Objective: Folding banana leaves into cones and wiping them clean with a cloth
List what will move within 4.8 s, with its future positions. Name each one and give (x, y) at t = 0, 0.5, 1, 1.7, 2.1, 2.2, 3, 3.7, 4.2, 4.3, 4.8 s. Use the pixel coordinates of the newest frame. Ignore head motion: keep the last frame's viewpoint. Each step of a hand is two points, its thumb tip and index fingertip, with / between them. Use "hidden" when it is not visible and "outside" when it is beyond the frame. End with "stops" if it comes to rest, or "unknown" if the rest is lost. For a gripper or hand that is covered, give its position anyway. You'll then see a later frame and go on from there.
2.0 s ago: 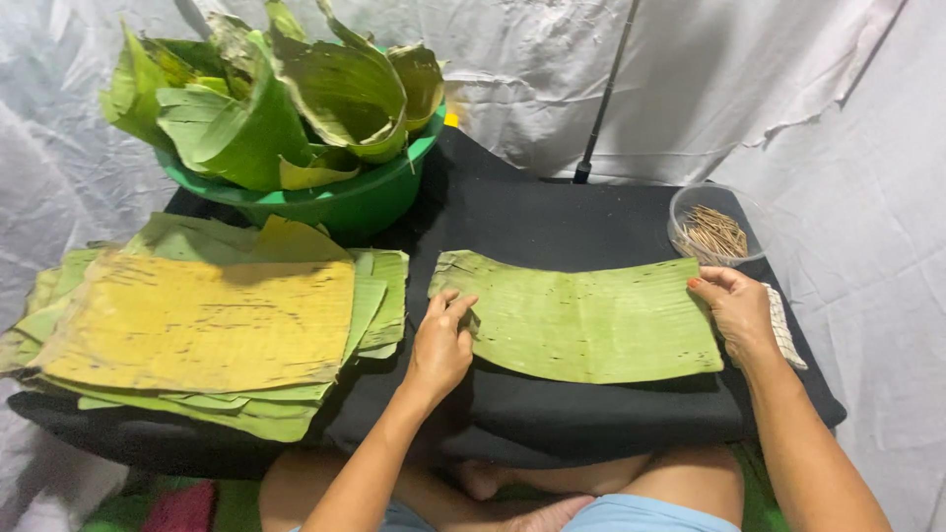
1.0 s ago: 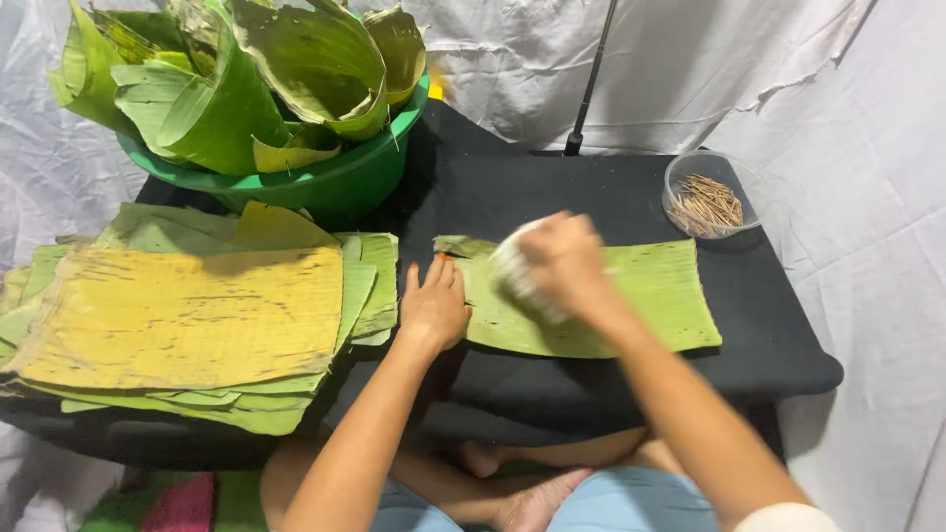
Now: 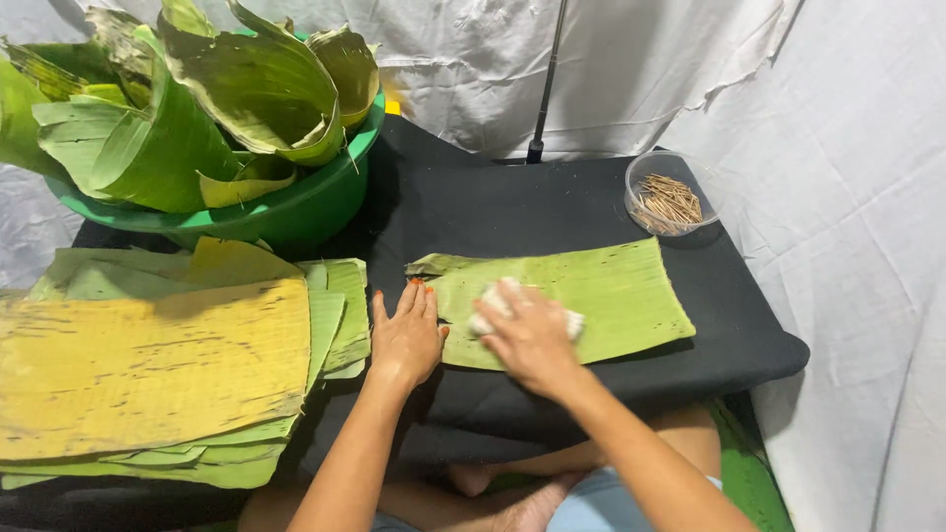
green banana leaf with frayed end: (553, 306) (552, 306) (544, 308) (544, 309) (541, 310) (541, 310) (528, 307) (536, 310) stops
white checkered cloth: (520, 313) (540, 275) (621, 277) (612, 271) (566, 298) (567, 308) (606, 289) (558, 278) (457, 292) (496, 273) (472, 282)
left hand: (447, 326)/(429, 293) (446, 326)/(430, 293) (445, 326)/(429, 294) (445, 327)/(429, 295) (443, 326)/(428, 293) (444, 327)/(428, 294) (635, 327)/(627, 286) (568, 307)/(571, 280) (473, 314)/(466, 287) (509, 300)/(503, 268) (481, 313)/(475, 281)
right hand: (482, 336)/(470, 303) (513, 290)/(498, 268) (595, 281)/(589, 265) (584, 280)/(576, 258) (554, 283)/(556, 262) (591, 263)/(581, 251) (660, 287)/(660, 269) stops

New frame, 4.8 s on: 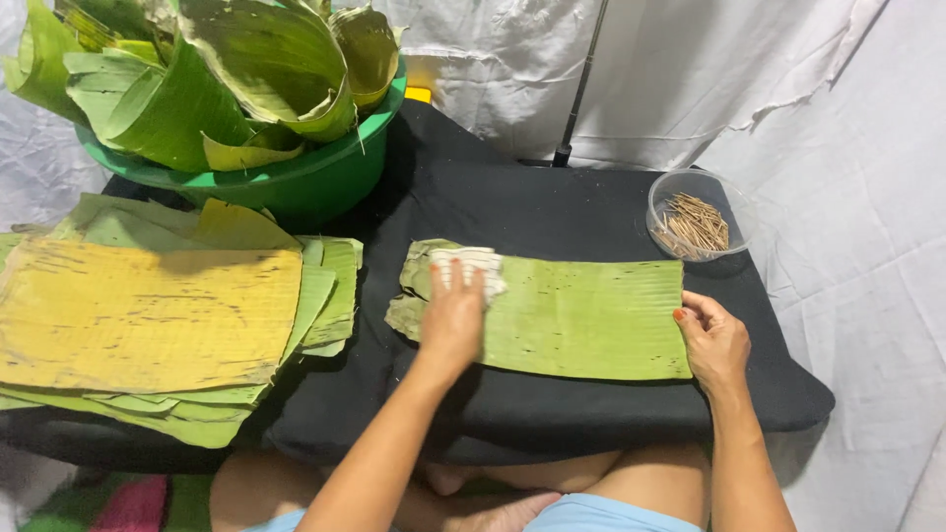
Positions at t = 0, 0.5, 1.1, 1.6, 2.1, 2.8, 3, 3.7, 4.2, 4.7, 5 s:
green banana leaf with frayed end: (542, 315) (540, 315) (535, 310) (538, 310) (548, 310) (558, 304) (573, 263) (545, 304) (546, 309) (541, 309) (550, 308)
white checkered cloth: (467, 275) (506, 280) (592, 294) (599, 310) (733, 304) (755, 339) (755, 339) (755, 339) (755, 339) (755, 339) (729, 296)
left hand: (477, 310)/(477, 276) (503, 316)/(511, 284) (612, 342)/(612, 293) (486, 314)/(484, 279) (424, 272)/(432, 242) (420, 262)/(427, 256) (416, 223)/(426, 219) (376, 289)/(409, 302) (502, 337)/(512, 301) (496, 336)/(502, 297) (454, 327)/(453, 286)
right hand: (678, 314)/(682, 292) (678, 313)/(682, 294) (673, 311)/(679, 291) (570, 318)/(580, 290) (712, 321)/(708, 292) (689, 293)/(694, 286) (725, 273)/(732, 269) (700, 323)/(680, 325) (640, 314)/(631, 294) (649, 308)/(651, 275) (734, 301)/(722, 278)

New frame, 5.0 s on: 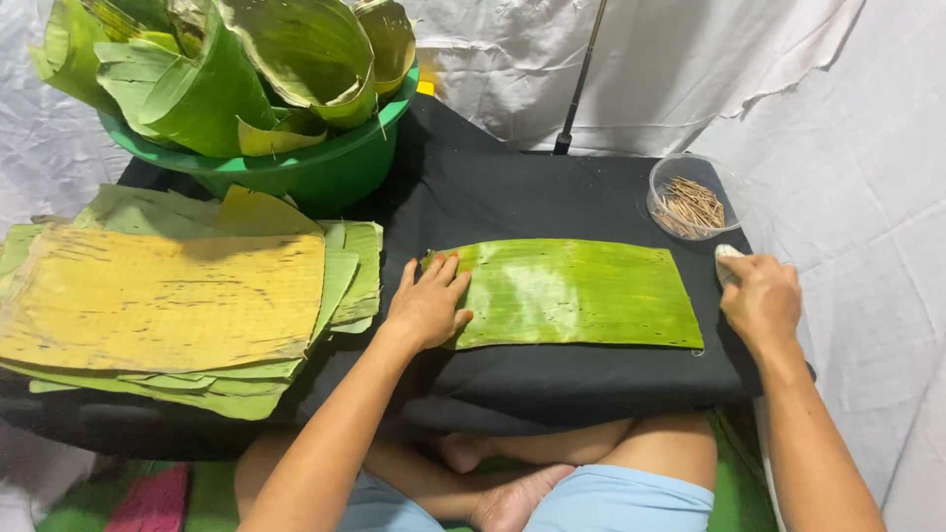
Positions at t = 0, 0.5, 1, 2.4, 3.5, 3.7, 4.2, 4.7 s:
white checkered cloth: (735, 270) (497, 257) (595, 252) (633, 247) (621, 283) (696, 284) (656, 258) (691, 258)
left hand: (471, 312)/(467, 274) (469, 314)/(461, 275) (473, 315)/(464, 276) (473, 319)/(466, 280) (476, 320)/(466, 279) (476, 320)/(466, 280) (479, 321)/(467, 279) (613, 300)/(616, 266)
right hand: (733, 283)/(721, 261) (488, 280)/(475, 254) (603, 285)/(581, 252) (633, 281)/(612, 252) (606, 313)/(576, 287) (681, 309)/(660, 283) (614, 274)/(608, 254) (675, 294)/(689, 266)

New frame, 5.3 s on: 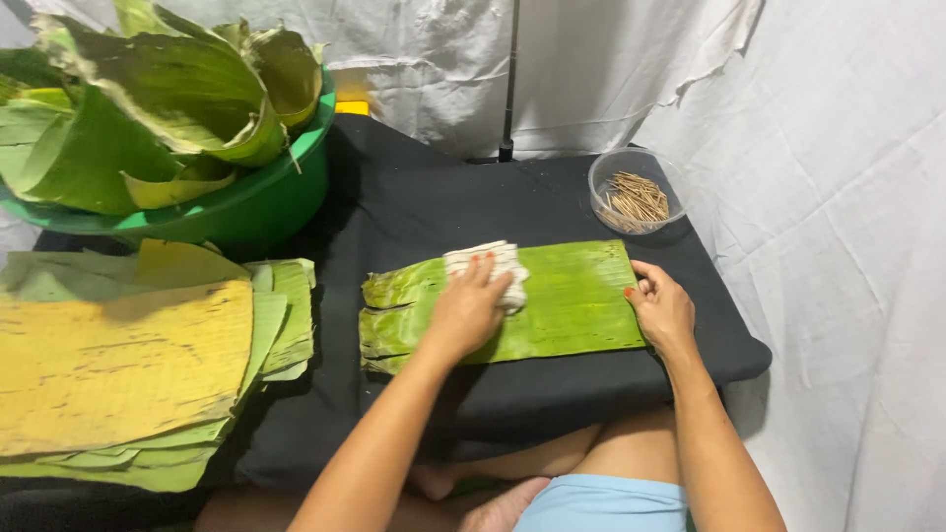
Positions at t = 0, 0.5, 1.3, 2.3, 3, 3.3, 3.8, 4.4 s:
white checkered cloth: (486, 275) (532, 280) (428, 308) (512, 298) (497, 296) (586, 287) (591, 273) (529, 280)
left hand: (497, 308)/(511, 278) (575, 305)/(601, 267) (459, 322)/(439, 281) (545, 328)/(533, 285) (533, 324)/(519, 279) (616, 321)/(607, 276) (616, 308)/(609, 265) (558, 313)/(549, 269)

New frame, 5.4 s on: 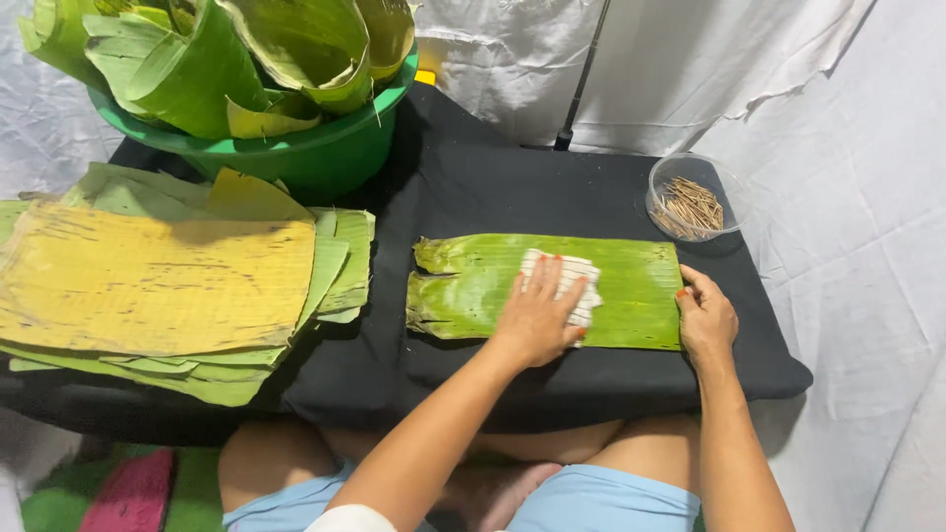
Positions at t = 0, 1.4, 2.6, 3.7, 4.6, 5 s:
green banana leaf with frayed end: (545, 290) (558, 287) (576, 268) (552, 246) (535, 299) (533, 303)
white checkered cloth: (562, 290) (615, 279) (762, 313) (762, 313) (486, 313) (649, 271)
left hand: (585, 329)/(583, 281) (464, 304)/(454, 272) (435, 174)/(446, 161) (515, 283)/(481, 256) (417, 281)/(453, 256) (415, 288)/(463, 265)
right hand: (680, 295)/(682, 271) (627, 293)/(612, 264) (733, 236)/(736, 221) (631, 327)/(635, 304) (530, 333)/(486, 327) (684, 299)/(643, 278)

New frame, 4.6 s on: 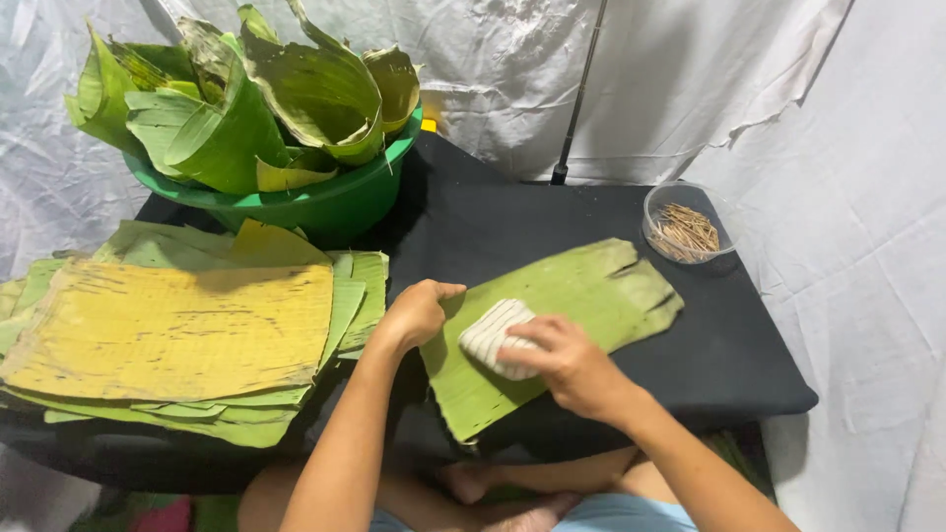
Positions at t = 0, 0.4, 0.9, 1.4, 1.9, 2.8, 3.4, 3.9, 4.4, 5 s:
green banana leaf with frayed end: (544, 325) (543, 329) (545, 334) (547, 330) (532, 328) (541, 301) (543, 294) (555, 295) (555, 293) (554, 280)
white checkered cloth: (501, 338) (651, 292) (626, 279) (722, 310) (749, 319) stops
left hand: (430, 314)/(462, 288) (429, 320)/(473, 296) (445, 314)/(476, 293) (459, 307)/(469, 289) (492, 286)/(506, 275) (493, 270)/(512, 248) (494, 262)/(509, 242) (507, 273)/(513, 256) (511, 267)/(516, 247) (495, 265)/(512, 242)
right hand: (542, 359)/(500, 355) (688, 318)/(646, 300) (662, 310)/(620, 296) (737, 351)/(701, 314) (696, 292)/(726, 263) (633, 267)/(655, 241) (585, 269)/(597, 262) (591, 255)/(603, 247) (589, 261)/(609, 237) (624, 264)/(613, 257)

